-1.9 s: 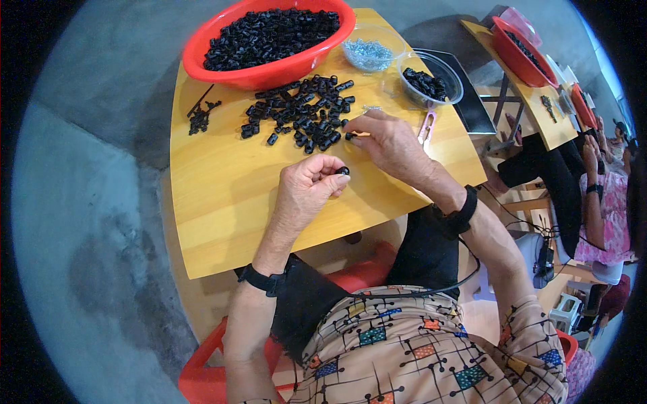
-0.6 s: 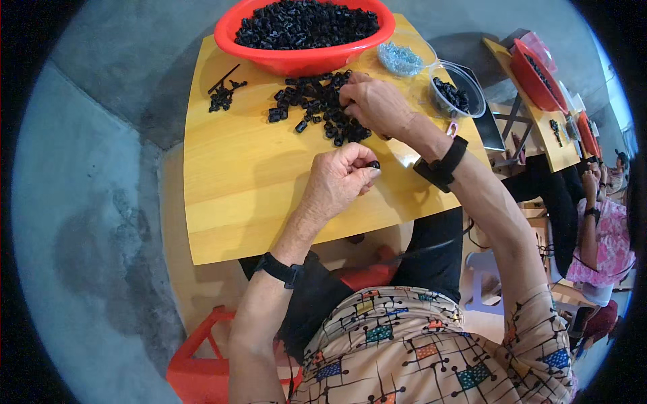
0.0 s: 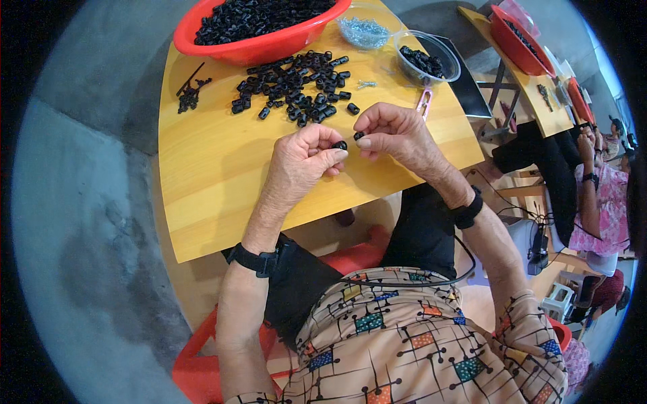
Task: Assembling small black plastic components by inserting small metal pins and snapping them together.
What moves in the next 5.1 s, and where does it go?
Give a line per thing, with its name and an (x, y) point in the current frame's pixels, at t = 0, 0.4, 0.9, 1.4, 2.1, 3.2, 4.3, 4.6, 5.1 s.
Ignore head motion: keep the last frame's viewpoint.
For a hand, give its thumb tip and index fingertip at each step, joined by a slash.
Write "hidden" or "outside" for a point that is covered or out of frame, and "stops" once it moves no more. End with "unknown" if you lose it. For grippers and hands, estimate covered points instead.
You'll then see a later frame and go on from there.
black plastic barrel housing: (340, 146) (340, 149) (339, 156) (340, 163) (340, 159) (336, 154) (394, 94) hidden hidden
small black plastic plunger: (359, 135) (350, 148) (348, 156) (345, 163) (347, 159) (339, 154) (401, 92) hidden hidden
left hand: (342, 152)/(341, 145) (342, 154)/(340, 147) (339, 161)/(338, 153) (340, 166)/(336, 166) (334, 161)/(336, 158) (333, 156)/(333, 155) (318, 138)/(322, 136) (285, 122)/(283, 113) (280, 125)/(264, 107)
right hand: (361, 142)/(359, 133) (352, 153)/(349, 146) (349, 163)/(350, 156) (347, 174)/(351, 162) (351, 171)/(356, 159) (337, 166)/(342, 151) (405, 98)/(408, 94) (442, 61)/(441, 55) (308, 93)/(306, 88)

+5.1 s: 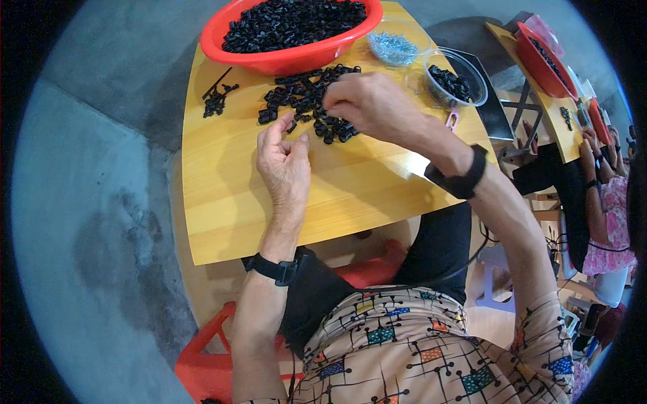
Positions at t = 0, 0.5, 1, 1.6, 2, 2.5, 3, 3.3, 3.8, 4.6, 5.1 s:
black plastic barrel housing: (329, 137) (329, 137) (329, 137) (341, 149) (345, 148) (345, 154) (345, 156) (344, 157) (342, 150) (353, 153) (355, 157)
small metal spring: (389, 105) (389, 105) (389, 105) (389, 105) (389, 105) (389, 105) (389, 105) (389, 105) (391, 106) (382, 142) (360, 150)
left hand: (306, 139)/(291, 119) (302, 135)/(288, 117) (325, 148)/(320, 126) (338, 160)/(326, 143) (339, 160)/(334, 140) (339, 160)/(339, 147) (342, 164)/(341, 152) (343, 165)/(341, 153) (345, 157)/(341, 143) (355, 162)/(351, 149) (358, 166)/(350, 153)
right hand: (336, 110)/(335, 104) (298, 121)/(303, 110) (398, 149)/(404, 144) (395, 156)/(403, 148) (397, 153)/(401, 148) (402, 150)/(396, 141) (399, 149)/(396, 144) (397, 146)/(394, 138) (395, 107)/(393, 98) (386, 135)/(377, 135) (370, 149)/(364, 148)

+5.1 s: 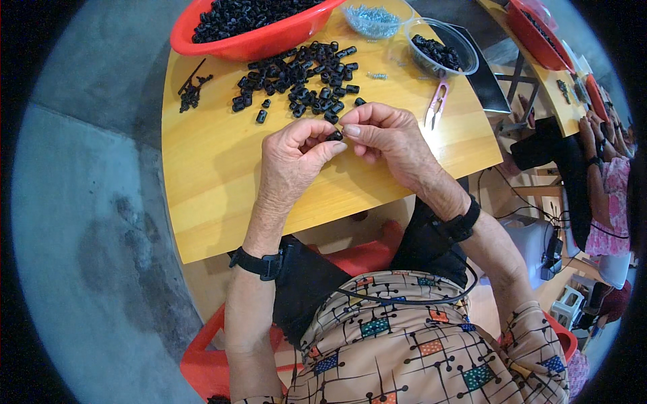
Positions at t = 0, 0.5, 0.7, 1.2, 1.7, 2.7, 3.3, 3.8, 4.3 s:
small black plastic plunger: hidden hidden hidden hidden hidden hidden hidden (377, 118) (356, 126)
right hand: (350, 126)/(344, 126) (344, 135)/(342, 131) (340, 142)/(344, 138) (347, 136)/(347, 138) (344, 135)/(348, 138) (345, 133)/(347, 139) (342, 133)/(348, 139) (382, 108)/(383, 105) (359, 127)/(364, 126)

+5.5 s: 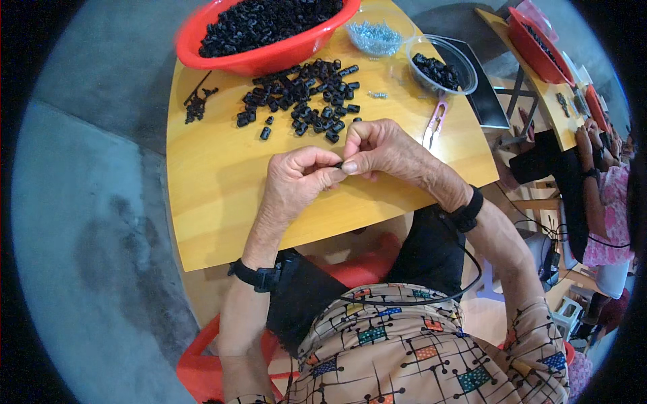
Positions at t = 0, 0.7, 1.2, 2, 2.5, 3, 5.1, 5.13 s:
black plastic barrel housing: (337, 166) (377, 262) (362, 184) (362, 179) (373, 172) hidden hidden hidden
small black plastic plunger: (342, 165) (384, 261) (368, 181) (367, 177) (379, 168) hidden hidden hidden
left hand: (344, 169)/(339, 167) (383, 272)/(375, 257) (360, 190)/(361, 181) (361, 183)/(363, 176) (359, 178)/(359, 169) (329, 143)/(331, 132) (322, 146)/(324, 140) (322, 146)/(324, 139)
right hand: (342, 169)/(352, 164) (382, 273)/(379, 244) (373, 173)/(370, 170) (369, 173)/(370, 175) (383, 162)/(383, 165) (458, 79)/(459, 74) (436, 112)/(434, 106) (433, 112)/(434, 107)

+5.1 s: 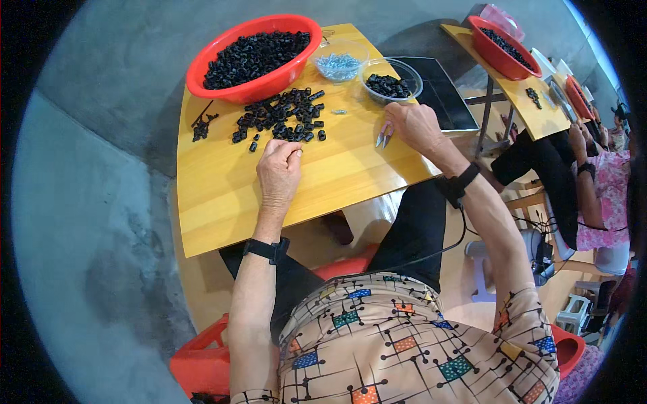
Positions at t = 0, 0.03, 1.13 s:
pink thread snips: (385, 131) (384, 132) (367, 140)
right hand: (393, 117)/(391, 112) (391, 118)/(392, 114) (361, 127)/(370, 121)

